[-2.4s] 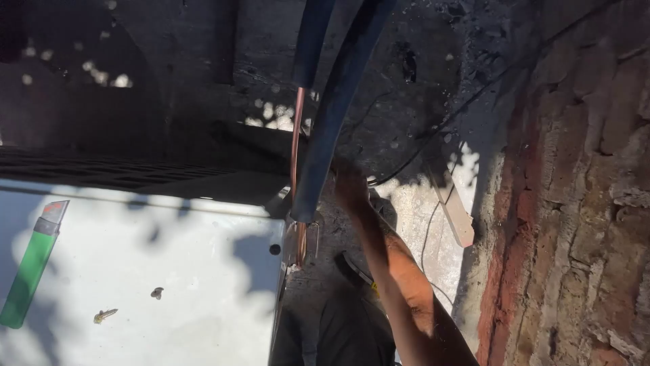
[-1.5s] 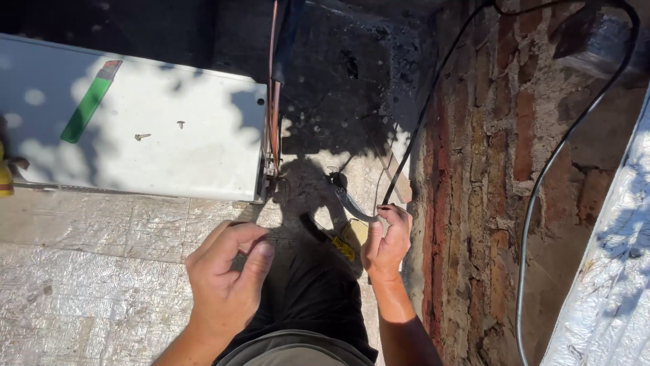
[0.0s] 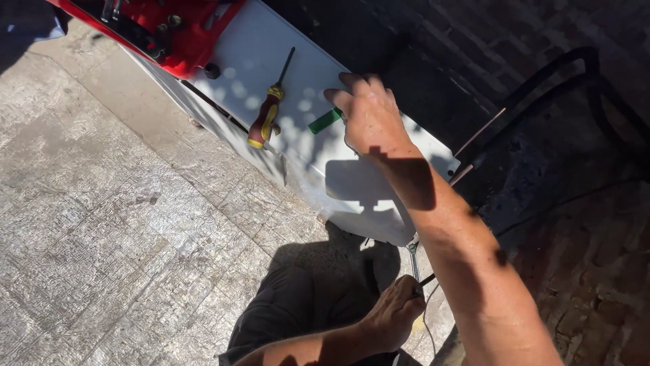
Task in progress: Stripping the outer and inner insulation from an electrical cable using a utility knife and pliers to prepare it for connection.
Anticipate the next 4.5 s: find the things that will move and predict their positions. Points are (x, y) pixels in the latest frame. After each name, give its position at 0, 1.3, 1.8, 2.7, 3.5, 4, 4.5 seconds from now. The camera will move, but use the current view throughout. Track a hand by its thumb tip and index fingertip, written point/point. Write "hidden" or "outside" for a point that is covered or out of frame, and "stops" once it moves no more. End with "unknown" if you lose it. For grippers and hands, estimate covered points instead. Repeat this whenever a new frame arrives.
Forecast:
green utility knife: (329, 119) (604, 294) (644, 318) (648, 273) (577, 252) (580, 253) (581, 248)
black electrical cable: (431, 278) (615, 218) outside (626, 205) (630, 200) outside outside
left hand: (417, 303)/(418, 306) (624, 266)/(623, 253) outside outside/(647, 261) (619, 228)/(623, 228) outside/(638, 223) (647, 217)/(617, 218)
right hand: (357, 113)/(327, 96) (615, 287)/(604, 264) (646, 293)/(647, 302) (627, 277)/outside (586, 240)/(587, 239) (586, 243)/(585, 242) (571, 240)/(602, 232)

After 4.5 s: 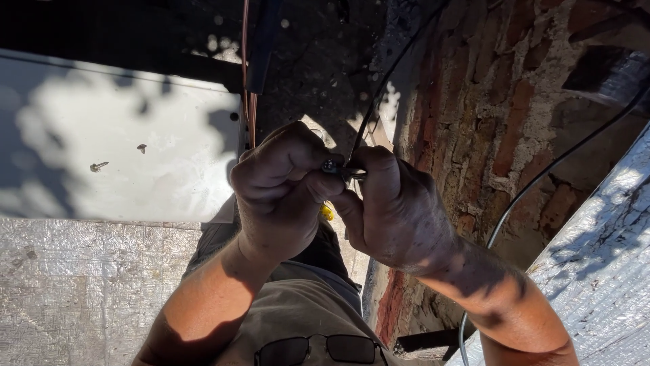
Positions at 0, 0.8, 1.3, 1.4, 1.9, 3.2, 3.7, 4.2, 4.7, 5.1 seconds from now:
green utility knife: (355, 173) (323, 156) (317, 144) (317, 143) (321, 142) (390, 158) (377, 164) (368, 188) (356, 244) (384, 298)
black electrical cable: (364, 124) (366, 104) (373, 93) (372, 93) (372, 92) (353, 110) (355, 118) (345, 145) (356, 197) (372, 237)
left hand: (335, 177)/(331, 169) (306, 157)/(293, 163) (296, 134)/(283, 145) (296, 133)/(283, 145) (293, 126)/(279, 148) (356, 178)/(344, 169) (331, 154)/(336, 182) (332, 189)/(331, 208) (327, 253)/(328, 261) (355, 287)/(350, 287)
right hand: (324, 188)/(355, 158) (302, 178)/(342, 149) (299, 166)/(345, 141) (300, 166)/(345, 140) (303, 168)/(343, 132) (353, 172)/(357, 170) (343, 174)/(347, 175) (344, 199)/(346, 209) (335, 247)/(340, 255) (353, 287)/(366, 278)

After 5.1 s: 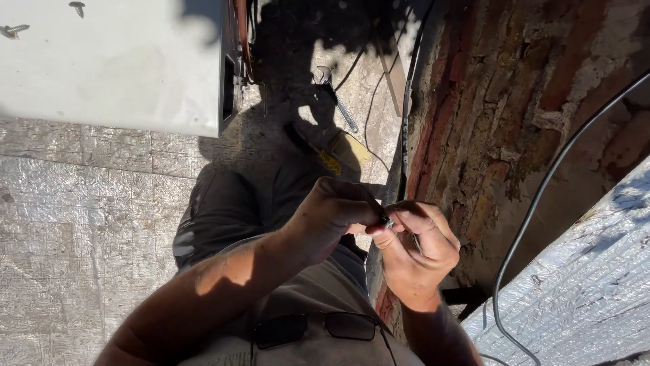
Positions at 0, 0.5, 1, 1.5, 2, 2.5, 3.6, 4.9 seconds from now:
green utility knife: (415, 240) (423, 242) (459, 195) (423, 175) (403, 208) (431, 225) (451, 260) (428, 240)
black electrical cable: (403, 163) (383, 185) (391, 161) (359, 156) (370, 141) (376, 170) (376, 175) (393, 165)
left hand: (378, 226)/(372, 225) (402, 234)/(381, 248) (418, 224)/(401, 237) (385, 222)/(372, 217) (367, 210)/(377, 194) (394, 239)/(389, 256) (399, 236)/(402, 242) (397, 208)/(405, 211)
right hand: (375, 225)/(392, 216) (407, 224)/(393, 231) (448, 180)/(430, 181) (405, 166)/(403, 176) (366, 189)/(368, 193) (407, 212)/(402, 201) (424, 231)/(438, 213) (411, 217)/(407, 217)

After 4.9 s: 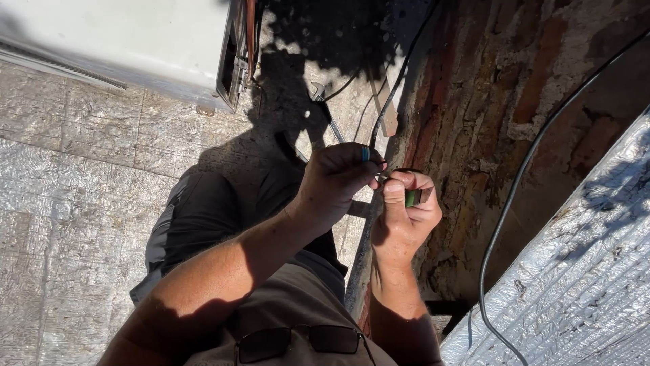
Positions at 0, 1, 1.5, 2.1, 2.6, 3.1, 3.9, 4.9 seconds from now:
green utility knife: (411, 198) (390, 190) (385, 200) (386, 191) (383, 188) (384, 182) stops
black electrical cable: (379, 122) (372, 120) (365, 115) (363, 119) (360, 118) (362, 118) (357, 112) (349, 112)
left hand: (381, 168)/(389, 171) (377, 173)/(378, 185) (367, 164)/(374, 167) (369, 173)/(372, 183) (367, 170)/(365, 181) (366, 177)/(365, 191) (370, 183)/(366, 186) (369, 183)/(368, 178)
right hand: (395, 173)/(391, 178) (385, 197)/(384, 190) (400, 181)/(386, 185) (385, 195)/(378, 196) (382, 192)/(374, 192) (384, 191)/(374, 197) (386, 190)/(372, 201) (369, 186)/(358, 195)

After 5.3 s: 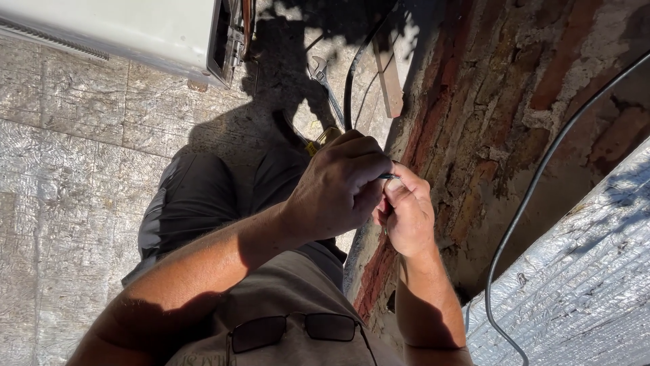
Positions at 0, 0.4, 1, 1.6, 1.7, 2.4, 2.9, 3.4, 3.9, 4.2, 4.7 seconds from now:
green utility knife: (389, 205) (388, 207) (413, 185) (417, 179) (424, 181) (390, 205) (434, 183) (416, 185) (411, 196) (415, 193) (421, 184)
black electrical cable: (347, 102) (357, 101) (351, 96) (353, 102) (355, 106) (351, 100) (340, 102) (350, 100) (357, 102) (359, 99) (369, 98)
left hand: (377, 178)/(385, 181) (377, 174)/(385, 180) (367, 163)/(367, 167) (374, 170)/(369, 179) (378, 172)/(370, 179) (377, 170)/(364, 174) (370, 166)/(356, 174) (369, 176)/(365, 173) (372, 176)/(370, 173) (376, 174)/(371, 173) (378, 168)/(372, 171)
right hand: (387, 181)/(376, 200) (390, 190)/(373, 197) (382, 169)/(387, 163) (406, 162)/(394, 187) (413, 166)/(401, 190) (414, 164)/(395, 161) (447, 150)/(423, 173) (378, 172)/(383, 164) (380, 177)/(386, 174) (385, 174)/(388, 176) (406, 175)/(396, 186)

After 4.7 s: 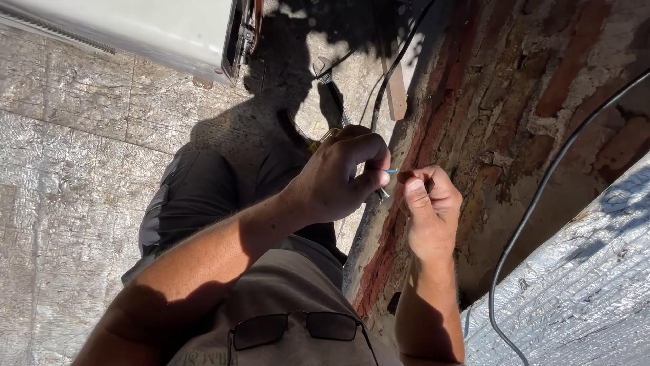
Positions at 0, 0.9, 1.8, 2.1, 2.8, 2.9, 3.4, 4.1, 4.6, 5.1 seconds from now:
green utility knife: (428, 187) (384, 165) (379, 171) (378, 170) (392, 173) (392, 174) (389, 173) (381, 188) (383, 192) (423, 180)
black electrical cable: (379, 100) (360, 100) (368, 99) (364, 99) (389, 96) (386, 95) (374, 93) stops
left hand: (386, 170)/(380, 173) (360, 169)/(363, 168) (368, 176)/(367, 181) (370, 178)/(370, 183) (375, 168)/(373, 181) (375, 170)/(371, 183) (375, 173)/(372, 183) (374, 171)/(368, 172) (379, 168)/(371, 172) (378, 166)/(368, 174)
right hand: (413, 177)/(402, 188) (372, 171)/(371, 173) (378, 180)/(373, 180) (380, 177)/(373, 177) (391, 180)/(385, 182) (389, 184)/(383, 183) (392, 178)/(380, 185) (384, 176)/(375, 188) (397, 179)/(368, 179) (403, 178)/(402, 159)

